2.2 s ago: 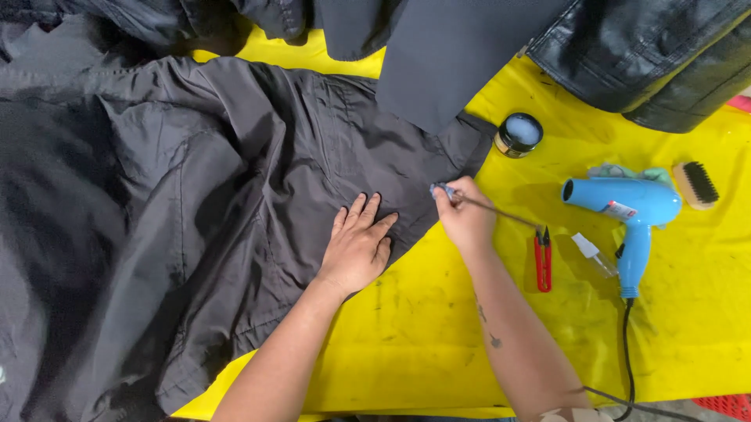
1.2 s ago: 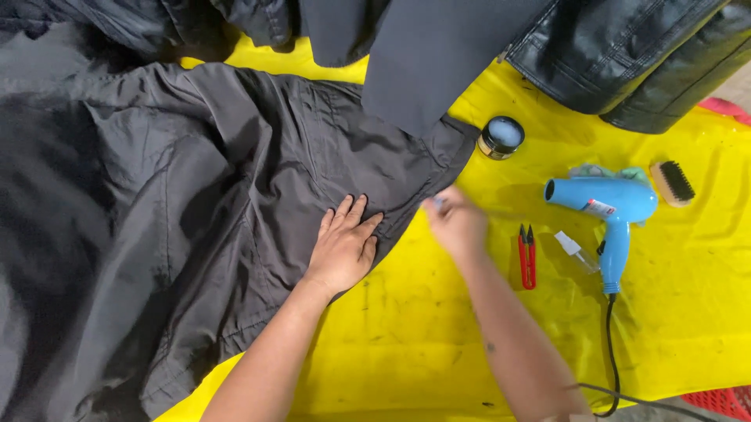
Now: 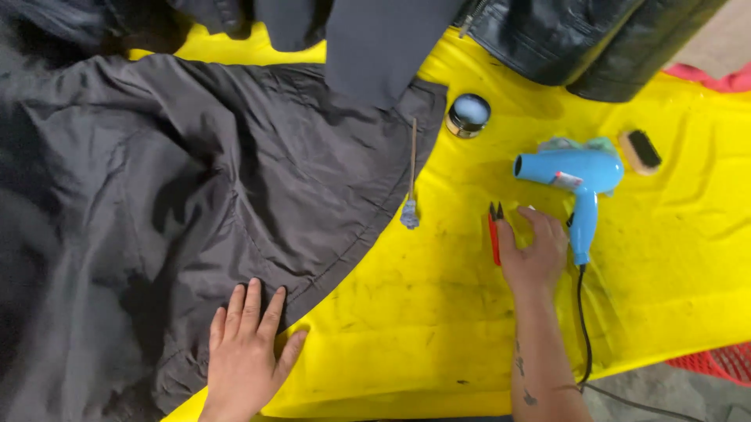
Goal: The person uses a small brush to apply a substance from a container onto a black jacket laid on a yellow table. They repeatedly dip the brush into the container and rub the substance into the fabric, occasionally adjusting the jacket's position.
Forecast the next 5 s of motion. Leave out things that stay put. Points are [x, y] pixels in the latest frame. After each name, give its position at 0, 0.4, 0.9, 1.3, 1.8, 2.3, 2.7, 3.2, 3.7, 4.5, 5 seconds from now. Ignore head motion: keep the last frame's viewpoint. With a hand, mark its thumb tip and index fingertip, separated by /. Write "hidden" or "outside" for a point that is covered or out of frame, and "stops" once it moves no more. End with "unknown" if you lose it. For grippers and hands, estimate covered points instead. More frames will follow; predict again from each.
black fabric jacket: [168, 217] [168, 217] [168, 217] [168, 217] [168, 217] [168, 217] [168, 226] [169, 228] [142, 232] [132, 225] [130, 228]
small clear spray bottle with white top: [537, 220] [546, 222] [485, 237] [415, 237] [435, 206] [399, 233] [415, 218] [421, 220] [430, 210] [478, 190] [442, 206]
left hand: [306, 331]/[283, 288] [342, 324]/[323, 276] [341, 326]/[323, 278] [341, 328]/[323, 280] [339, 324]/[325, 284] [353, 251]/[339, 218] [350, 255]/[337, 222] [303, 285]/[292, 249] [242, 278]/[231, 249] [195, 295]/[170, 257] [175, 301]/[143, 262]
right hand: [503, 222]/[517, 210] [537, 226]/[547, 204] [469, 238]/[481, 207] [415, 234]/[399, 205] [419, 206]/[419, 179] [385, 226]/[375, 211] [405, 208]/[400, 192] [411, 207]/[409, 195] [418, 199]/[421, 182] [466, 179]/[473, 162] [427, 195]/[431, 181]

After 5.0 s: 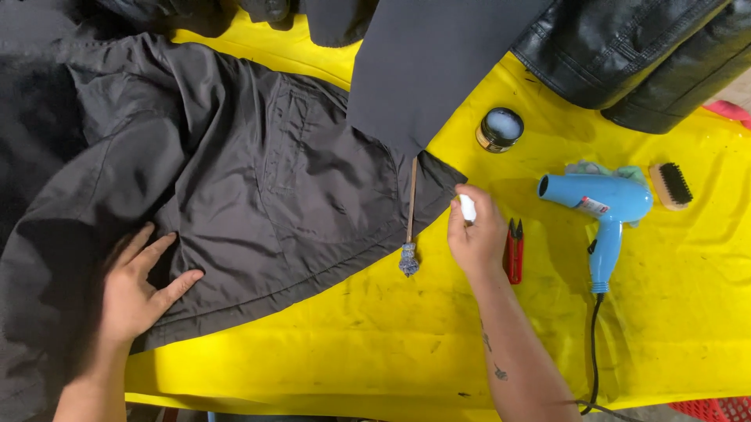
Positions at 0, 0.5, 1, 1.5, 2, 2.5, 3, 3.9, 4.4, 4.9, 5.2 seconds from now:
black fabric jacket: [162, 202] [179, 218] [192, 209] [189, 211] [189, 211] [189, 211] [182, 217] [193, 206] [183, 210] stops
thin wooden brush with blue-grey tip: [411, 218] [411, 218] [411, 218] [411, 218] [411, 218] [411, 218] [411, 218] [439, 216] [385, 234] [416, 183] [420, 205]
small clear spray bottle with white top: [468, 217] [420, 243] [392, 260] [423, 247] [531, 205] [579, 215] [579, 221] [553, 270] stops
left hand: [196, 277]/[171, 236] [286, 270]/[261, 222] [278, 196]/[293, 176] [196, 205]/[261, 183] [225, 200]/[263, 193] [296, 244]/[295, 221] [330, 284]/[329, 242] [352, 237]/[360, 208] [347, 232]/[349, 220] [357, 241]/[356, 210] [352, 235]/[356, 209]
right hand: [454, 204]/[459, 190] [401, 230]/[403, 216] [376, 251]/[369, 240] [405, 233]/[405, 223] [513, 196]/[539, 185] [569, 202]/[579, 197] [574, 203]/[594, 196] [418, 256]/[426, 237] [375, 254]/[375, 242] [391, 208]/[401, 213] [391, 217]/[404, 219]

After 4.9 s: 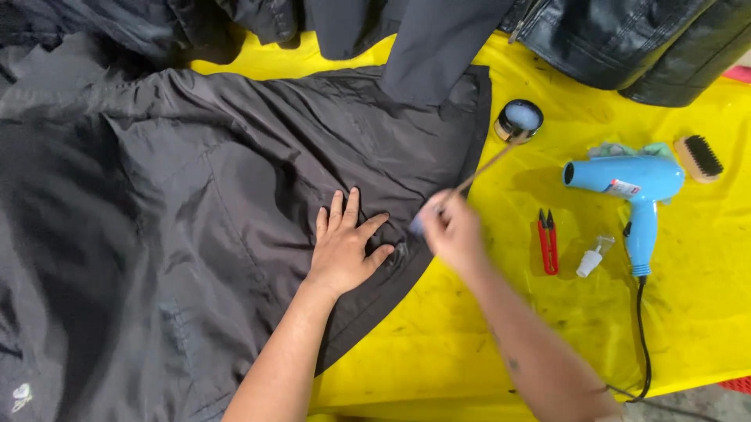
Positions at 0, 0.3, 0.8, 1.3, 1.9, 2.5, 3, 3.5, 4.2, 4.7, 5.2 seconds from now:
thin wooden brush with blue-grey tip: [465, 185] [466, 206] [478, 214] [476, 222] [484, 198] [464, 210] [456, 204] [478, 200] [434, 273] [472, 239] [477, 244]
left hand: [391, 247]/[386, 216] [385, 242]/[386, 216] [385, 243]/[386, 216] [386, 243]/[385, 216] [386, 242]/[385, 217] [360, 224]/[371, 206] [324, 199]/[332, 191] [332, 199]/[338, 194] [344, 202]/[348, 196] [381, 231]/[376, 211] [374, 236]/[377, 212]
right hand: [420, 211]/[430, 215] [421, 220]/[434, 220] [431, 219]/[440, 208] [431, 225]/[440, 218] [436, 207]/[446, 199] [405, 219]/[414, 210] [400, 214]/[409, 207] [421, 205]/[431, 198] [394, 262]/[401, 254] [408, 251]/[417, 240] [416, 252]/[423, 244]

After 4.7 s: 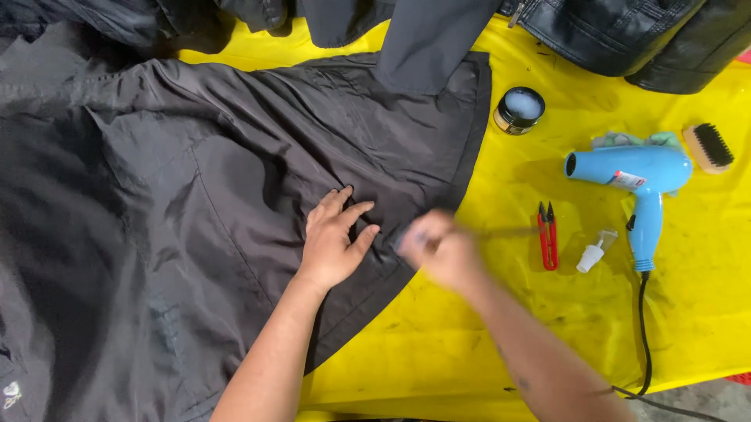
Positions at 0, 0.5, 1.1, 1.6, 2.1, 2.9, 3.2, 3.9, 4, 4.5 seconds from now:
thin wooden brush with blue-grey tip: [467, 236] [472, 240] [459, 245] [487, 214] [497, 216] [440, 277] [505, 191] [492, 195] [471, 224] [480, 201]
right hand: [404, 246]/[413, 235] [412, 247]/[419, 239] [398, 241]/[409, 230] [420, 216]/[432, 207] [436, 217]/[448, 209] [407, 271]/[413, 260] [444, 198]/[457, 191] [444, 194]/[456, 187] [424, 220]/[435, 213] [427, 199]/[439, 192]

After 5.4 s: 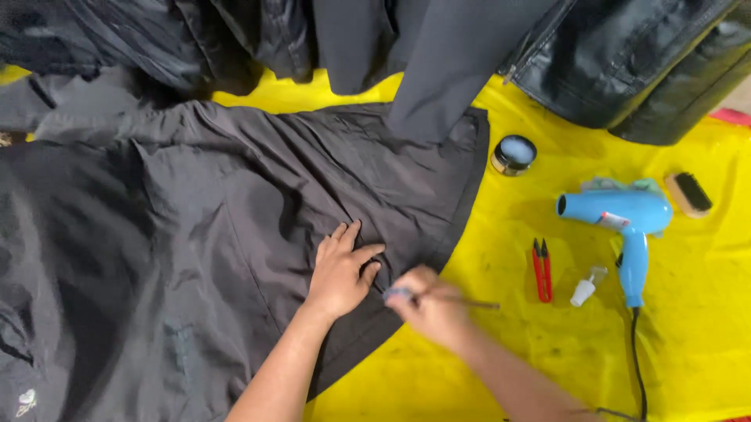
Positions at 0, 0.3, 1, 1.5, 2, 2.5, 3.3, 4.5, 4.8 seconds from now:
black fabric jacket: [225, 252] [225, 252] [226, 248] [242, 244] [226, 244] stops
thin wooden brush with blue-grey tip: [440, 299] [481, 232] [494, 252] [485, 244] [480, 171] [484, 194] [527, 239] [493, 248] [481, 243]
left hand: [376, 260]/[381, 245] [376, 261]/[380, 249] [362, 258]/[353, 263] [406, 251]/[390, 229] [419, 265]/[405, 228] [417, 266]/[402, 229] [415, 270]/[401, 234] [408, 262]/[402, 233] [410, 262]/[403, 234]
right hand: [398, 272]/[406, 263] [432, 225]/[445, 220] [432, 255]/[438, 246] [435, 254]/[440, 234] [445, 199]/[458, 191] [445, 206]/[457, 198] [459, 238]/[468, 233] [429, 255]/[437, 245] [426, 248]/[433, 237]

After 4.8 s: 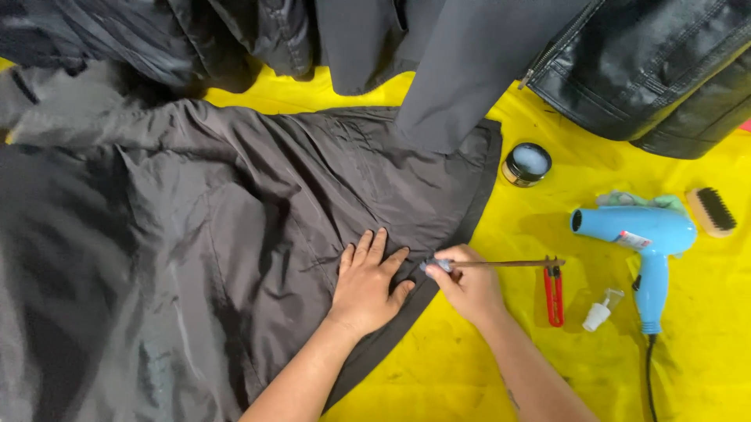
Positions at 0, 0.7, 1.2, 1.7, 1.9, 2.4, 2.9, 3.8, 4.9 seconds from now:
thin wooden brush with blue-grey tip: [488, 264] [480, 258] [471, 275] [465, 287] [469, 233] [429, 301] [450, 327] [519, 288] [476, 251]
left hand: [412, 284]/[406, 252] [404, 275]/[406, 253] [402, 275]/[403, 245] [401, 277]/[398, 238] [400, 275]/[399, 239] [356, 231]/[369, 215] [356, 230]/[371, 217] [394, 290]/[401, 269] [395, 279]/[399, 259]
right hand: [429, 266]/[438, 255] [436, 254]/[447, 246] [414, 267]/[425, 256] [408, 272]/[419, 262] [416, 236]/[430, 227] [390, 292]/[402, 282] [392, 314]/[398, 305] [440, 289]/[448, 277] [426, 258]/[440, 247]

